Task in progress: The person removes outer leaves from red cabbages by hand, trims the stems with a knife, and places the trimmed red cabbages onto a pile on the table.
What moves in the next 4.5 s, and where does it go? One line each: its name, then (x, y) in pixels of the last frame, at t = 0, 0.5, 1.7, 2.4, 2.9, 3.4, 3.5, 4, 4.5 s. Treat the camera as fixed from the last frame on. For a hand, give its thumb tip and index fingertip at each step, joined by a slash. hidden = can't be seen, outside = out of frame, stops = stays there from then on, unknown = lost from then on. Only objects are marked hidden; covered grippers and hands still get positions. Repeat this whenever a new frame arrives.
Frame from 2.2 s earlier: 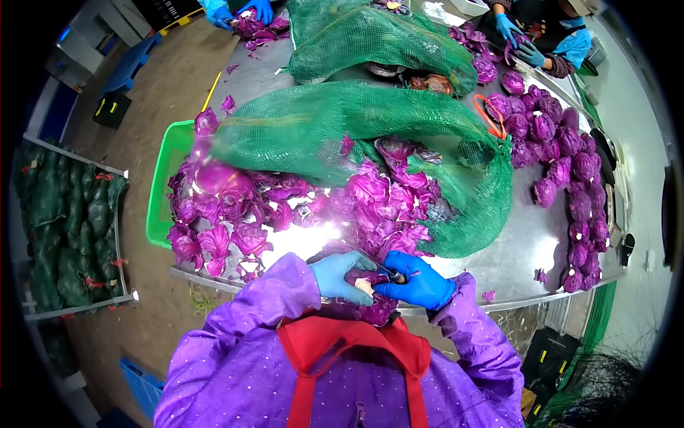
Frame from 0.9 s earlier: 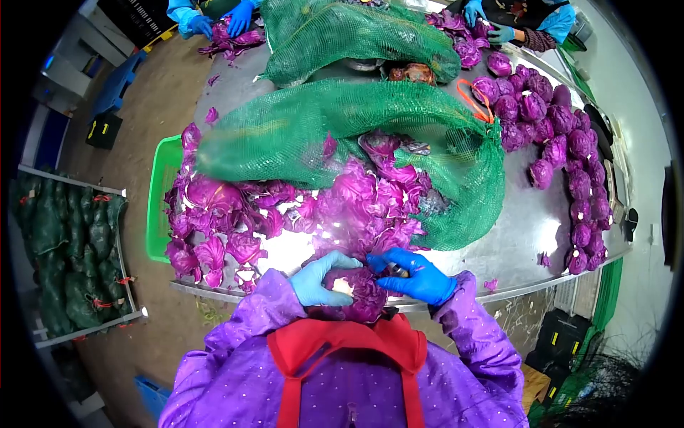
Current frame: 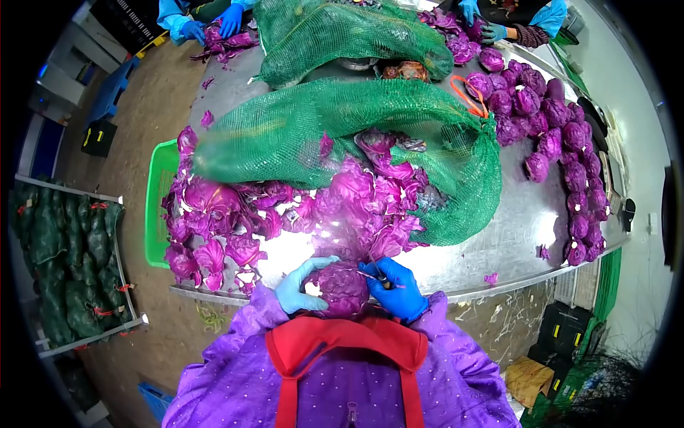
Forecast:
red cabbage: (338, 289) (331, 291) (323, 298) (324, 288) (325, 257) (312, 254) (311, 253) (314, 248) (333, 259)
curved knife with wooden handle: (379, 275) (371, 278) (352, 276) (350, 268) (360, 235) (344, 249) (346, 250) (395, 243) (363, 246)
left hand: (327, 309)/(334, 263) (311, 312)/(327, 259) (311, 304)/(319, 276) (312, 300)/(309, 256) (321, 272)/(307, 230) (331, 274)/(289, 227) (330, 273)/(290, 226) (299, 267)/(299, 230) (311, 248)/(327, 241)
right hand: (369, 280)/(368, 273) (359, 296)/(357, 272) (349, 297)/(339, 275) (347, 273)/(340, 271) (345, 260)/(346, 231) (343, 268)/(343, 239) (349, 257)/(350, 235) (371, 257)/(381, 211) (347, 255)/(349, 227)

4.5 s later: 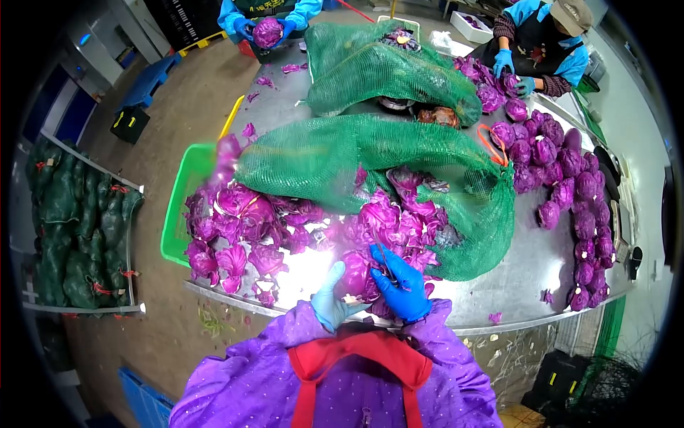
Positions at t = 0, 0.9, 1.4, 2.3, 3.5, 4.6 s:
red cabbage: (358, 277) (355, 291) (354, 297) (369, 296) (405, 270) (393, 267)
curved knife with wooden handle: (388, 269) (411, 235) (403, 261) (401, 272) hidden hidden
left hand: (339, 264)/(352, 262) (331, 279)/(351, 272) (333, 280)/(358, 272) (360, 283)/(376, 264) (388, 251)/(399, 263) (380, 247)/(390, 253)
right hand: (372, 275)/(378, 249) (386, 261)/(385, 253) (376, 276)/(379, 243) (382, 281)/(380, 260) (414, 283)/(424, 242) (407, 267)/(415, 241)

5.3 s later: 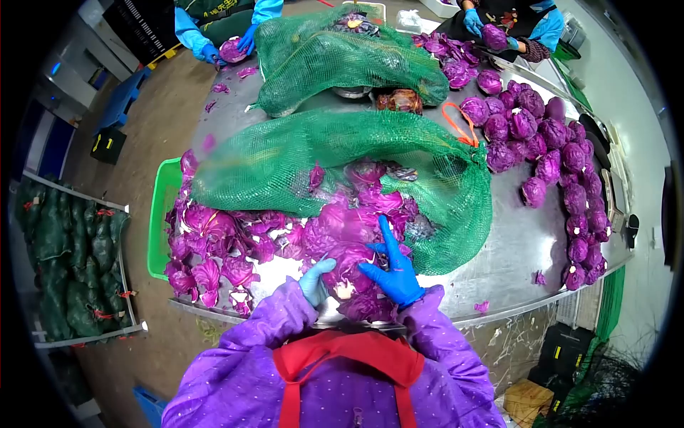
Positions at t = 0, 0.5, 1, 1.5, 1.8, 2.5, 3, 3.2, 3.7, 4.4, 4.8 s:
red cabbage: (348, 275) (350, 278) (340, 301) (345, 284) (345, 272) (338, 253) (361, 280) (360, 298) (362, 291) (350, 299) (340, 293)
curved knife with wooden handle: hidden (414, 235) (387, 257) (410, 258) (392, 274) (392, 267) (392, 268) (389, 258) (393, 271) (402, 253) (389, 257)
left hand: (332, 260)/(348, 256) (318, 267)/(352, 260) (310, 301)/(353, 269) (342, 312)/(338, 233) (349, 301)/(332, 226) (353, 284)/(307, 217) (359, 306)/(355, 246) (357, 319)/(362, 265) (358, 323)/(352, 265) (344, 323)/(354, 273) (335, 318)/(344, 269)
right hand: (362, 266)/(387, 220) (397, 252)/(410, 221) (367, 272)/(362, 258) (391, 256)/(403, 228) (376, 273)/(377, 264) (365, 294)/(372, 285) (371, 279)/(373, 248) (376, 268)/(377, 261) (395, 281)/(379, 269) (384, 265)/(381, 256) (367, 278)/(364, 259)

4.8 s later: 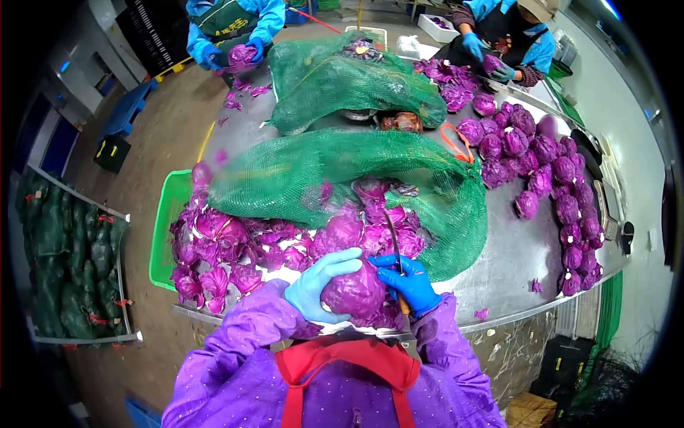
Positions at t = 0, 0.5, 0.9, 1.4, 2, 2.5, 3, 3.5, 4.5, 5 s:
red cabbage: (354, 289) (359, 291) (352, 283) (324, 284) (337, 279) (349, 273) (355, 275) (340, 283) (327, 279) (329, 290)
curved knife with wooden handle: (398, 257) (388, 276) (382, 280) (374, 263) (366, 268) (355, 276) (363, 271) (366, 268) (372, 260) (383, 225)
left hand: (348, 314)/(360, 263) (355, 311)/(354, 257) (356, 303)/(345, 242) (328, 304)/(315, 260) (335, 292)/(316, 258) (359, 295)/(332, 252) (364, 295)/(337, 251) (347, 295)/(324, 274) (320, 299)/(326, 253) (310, 300)/(330, 263)
right hand: (378, 276)/(374, 260) (377, 275)/(373, 272) (378, 278)/(371, 272) (350, 281)/(352, 256) (352, 275)/(353, 259) (359, 293)/(372, 265) (367, 278)/(373, 265) (359, 281)/(370, 281) (355, 263)/(354, 246) (374, 242)/(373, 245)

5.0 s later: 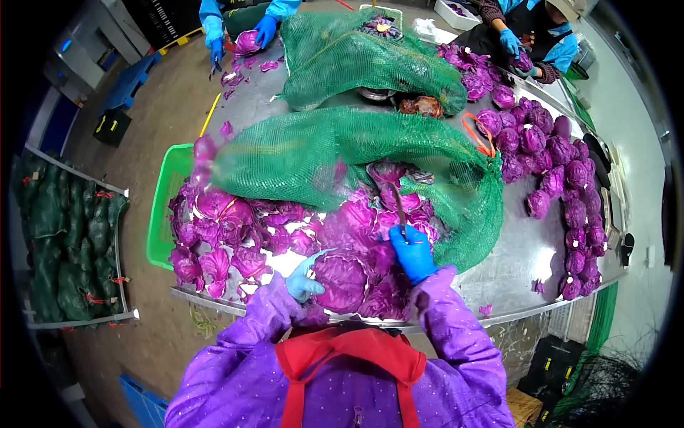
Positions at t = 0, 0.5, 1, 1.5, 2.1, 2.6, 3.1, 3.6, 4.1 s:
red cabbage: (342, 281) (344, 277) (344, 278) (354, 265) (350, 263) (357, 262) (359, 270) stops
curved knife with wooden handle: (401, 214) (385, 222) (366, 231) (388, 254) (397, 254) (398, 252) (384, 267) stops
left hand: (322, 292)/(343, 252) (324, 293)/(347, 248) (320, 257)/(349, 257) (351, 273)/(342, 239) (352, 271)/(328, 237) (359, 271)/(340, 236) (367, 284)/(345, 234) (358, 283)/(343, 229) (362, 280)/(348, 239)
right hand: (391, 232)/(388, 234) (377, 242)/(376, 237) (358, 250)/(354, 252) (373, 259)/(380, 239) (379, 259)/(379, 250) (375, 261)/(376, 246) (364, 273)/(368, 238) (384, 269)/(402, 234) (375, 273)/(381, 252)

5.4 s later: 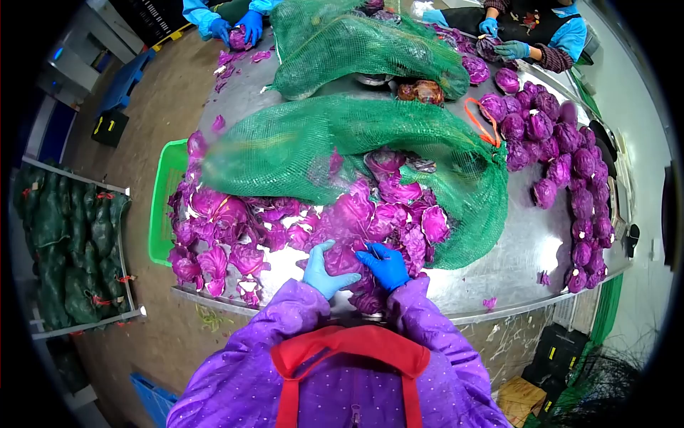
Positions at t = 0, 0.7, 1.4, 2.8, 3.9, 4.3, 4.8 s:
red cabbage: (345, 262) (319, 274) (383, 277) (392, 293) (527, 251) (563, 265) (563, 265)
curved knife with wooden handle: (370, 250) (376, 237) (411, 263) (428, 264) (451, 295) (457, 303) (449, 292)
green mesh sack with orange drawstring: (356, 143) (356, 143) (356, 143) (356, 143) (356, 143) (356, 143) (369, 133)
left hand: (355, 278)/(331, 243) (313, 277)/(310, 246) (359, 247)/(381, 252) (367, 253)/(396, 266) (530, 249)/(514, 230) (384, 160)/(377, 145) (371, 122)/(354, 87)
right hand: (359, 255)/(363, 243) (362, 244)/(368, 240) (398, 273)/(401, 254) (419, 288)/(420, 275) (457, 314)/(448, 306) (424, 289)/(414, 281) (427, 310)/(421, 301)

